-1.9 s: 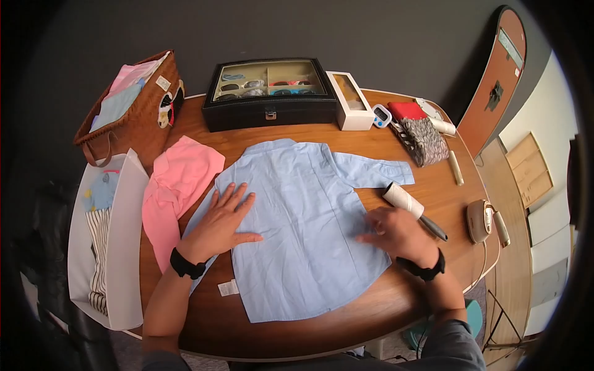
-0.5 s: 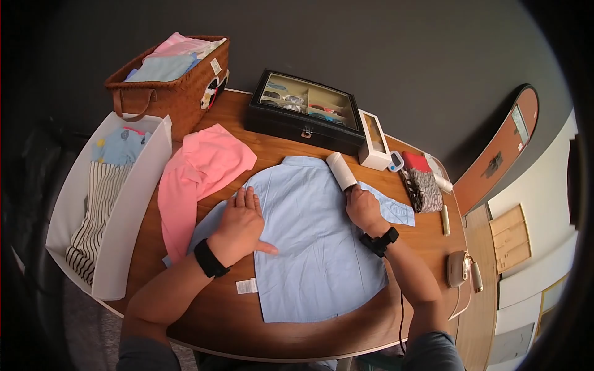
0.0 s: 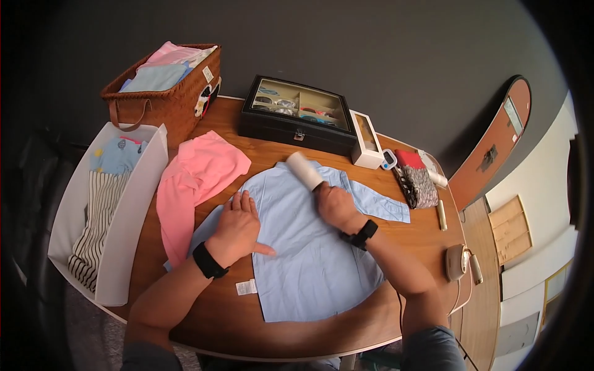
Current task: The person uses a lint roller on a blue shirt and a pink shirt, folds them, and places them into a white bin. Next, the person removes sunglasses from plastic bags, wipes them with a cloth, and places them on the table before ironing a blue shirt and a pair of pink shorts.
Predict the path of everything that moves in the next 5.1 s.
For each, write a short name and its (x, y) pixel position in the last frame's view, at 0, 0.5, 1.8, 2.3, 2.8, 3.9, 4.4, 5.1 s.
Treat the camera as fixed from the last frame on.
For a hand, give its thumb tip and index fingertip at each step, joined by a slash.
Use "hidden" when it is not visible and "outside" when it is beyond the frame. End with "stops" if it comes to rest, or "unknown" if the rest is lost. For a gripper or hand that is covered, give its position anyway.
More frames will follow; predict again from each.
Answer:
lint roller with grey handle: (314, 180) (323, 238) (357, 294) (352, 306) (357, 293) (297, 209) (303, 318) (346, 261)
left hand: (270, 254)/(247, 199) (269, 254)/(248, 200) (256, 257)/(260, 209) (278, 304)/(292, 251) (272, 303)/(290, 249) (266, 172)/(269, 170) (271, 183)/(262, 175) (272, 192)/(263, 198)
right hand: (321, 193)/(325, 192) (328, 248)/(336, 242) (352, 298)/(357, 294) (352, 318)/(354, 312) (352, 304)/(357, 299) (303, 202)/(310, 198) (325, 316)/(332, 306) (366, 260)/(367, 247)

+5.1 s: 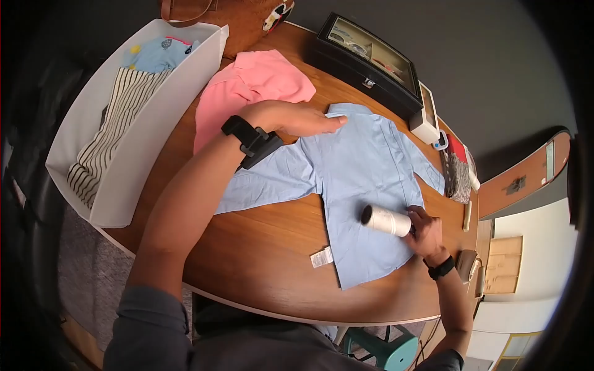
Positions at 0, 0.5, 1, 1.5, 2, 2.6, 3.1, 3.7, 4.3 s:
light blue long-sleeved shirt: (362, 184) (362, 184) (362, 184) (362, 184) (374, 195) (403, 206) (385, 205) (369, 203) (348, 201)
lint roller with grey handle: (400, 225) (305, 230) (448, 214) (468, 233) stops
left hand: (353, 125)/(328, 132) (345, 118)/(329, 130) (342, 141)/(319, 136) (244, 193)/(233, 159) (222, 176)/(218, 168) (289, 134)/(303, 122) (380, 143)/(369, 138) (319, 278)/(316, 239) (314, 195)/(312, 146)
right hand: (403, 231)/(408, 218) (327, 248)/(327, 241) (442, 227)/(443, 232) (441, 190)/(445, 193) (440, 183)/(442, 183) (431, 191)/(435, 176) (449, 180)/(450, 179) (412, 210)/(413, 204) (387, 219)/(393, 198)

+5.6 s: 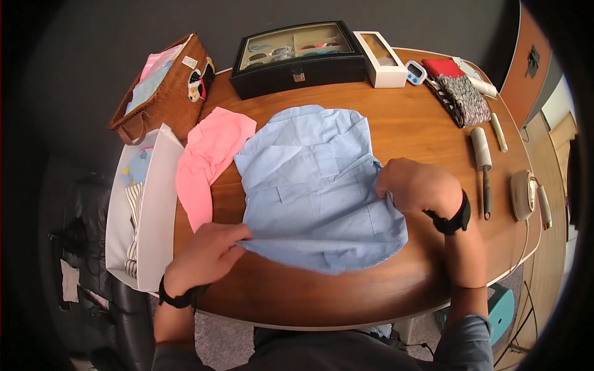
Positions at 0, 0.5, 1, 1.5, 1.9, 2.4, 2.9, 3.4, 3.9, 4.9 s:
light blue long-sleeved shirt: (316, 193) (308, 153) (309, 151) (307, 151) (310, 156) (328, 201) (343, 214) (356, 221) (331, 216) (124, 212)
left hand: (239, 248)/(248, 240) (244, 138)/(243, 137) (247, 139)/(246, 138) (251, 138)/(241, 128) (298, 154)/(288, 115) (327, 182)/(298, 151) (331, 185)/(324, 171) (344, 201)/(346, 189) (311, 198)/(319, 188) (99, 212)/(102, 200)
right hand: (397, 205)/(387, 194) (367, 132)/(376, 147) (373, 143)/(386, 151) (362, 149)/(370, 126) (351, 190)/(358, 174) (359, 193)/(370, 182) (360, 195)/(374, 182) (362, 194)/(375, 181) (365, 172)/(375, 166) (360, 174)/(369, 168)

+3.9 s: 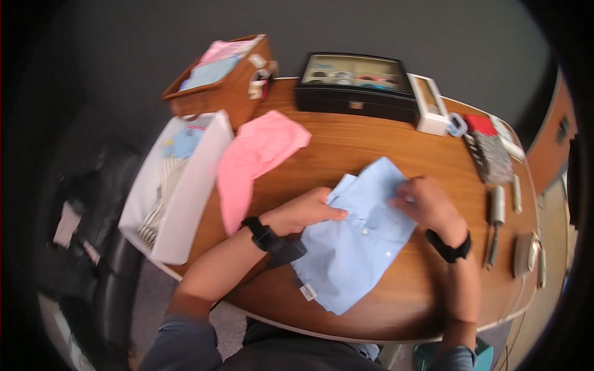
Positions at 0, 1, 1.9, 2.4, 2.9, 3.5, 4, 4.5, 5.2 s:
light blue long-sleeved shirt: (360, 234) (158, 179) (166, 191) stops
pink polo shirt: (256, 155) (256, 155) (256, 155) (256, 155) (263, 148) (354, 206) (372, 229) (365, 287) (368, 223)
left hand: (349, 213)/(356, 207) (134, 171)/(140, 161) (171, 179)/(174, 167) (170, 204)/(173, 178) (248, 153)/(236, 152) (341, 206)/(337, 179) (350, 238)/(341, 210) (291, 323)/(319, 303) (311, 127)/(310, 98)
right hand: (397, 203)/(406, 199) (392, 204)/(401, 200) (393, 206)/(401, 203) (390, 209)/(401, 204) (390, 208)/(403, 206) (385, 202)/(392, 186) (398, 207)/(395, 184) (440, 326)/(409, 330) (457, 143)/(465, 132)

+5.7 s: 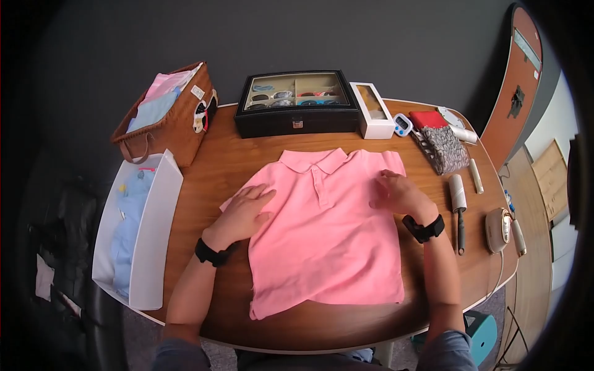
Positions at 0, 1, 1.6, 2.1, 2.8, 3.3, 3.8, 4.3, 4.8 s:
lint roller with grey handle: (459, 208) (459, 208) (459, 208) (459, 208) (459, 204) (450, 183) (345, 188) (382, 178) (406, 173)
pink polo shirt: (323, 230) (305, 231) (313, 234) (318, 232) stops
left hand: (270, 217)/(274, 192) (269, 250)/(267, 231) (264, 302)/(266, 272) outside outside (267, 221)/(260, 189) (267, 231)/(257, 186) stops
right hand: (375, 206)/(377, 180) (361, 271)/(355, 239) (364, 313)/(364, 307) (363, 290)/(370, 283) (446, 217)/(454, 217) (445, 207)/(452, 211) (352, 205)/(364, 206) (384, 199)/(396, 202) (399, 187)/(408, 194)

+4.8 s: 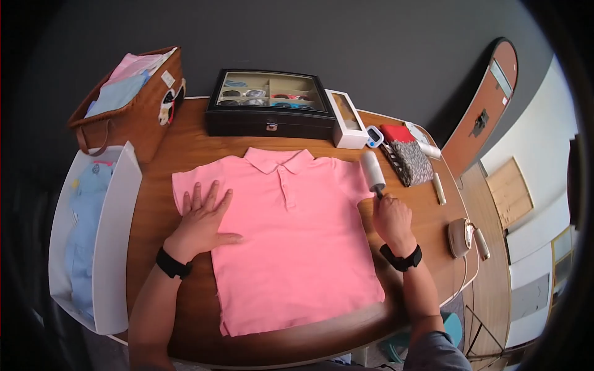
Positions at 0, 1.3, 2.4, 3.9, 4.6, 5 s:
lint roller with grey handle: (376, 184) (239, 183) (257, 178) (282, 243) (274, 177) (295, 295)
left hand: (239, 242)/(226, 190) (205, 220)/(178, 181) (199, 201)/(187, 177) (220, 158)/(227, 159) (244, 153)/(239, 155) (245, 155)/(242, 154)
right hand: (374, 197)/(381, 204) (256, 205)/(265, 203) (269, 196)/(282, 193) (301, 246)/(310, 234) (296, 185)/(307, 177) (316, 279)/(317, 274)

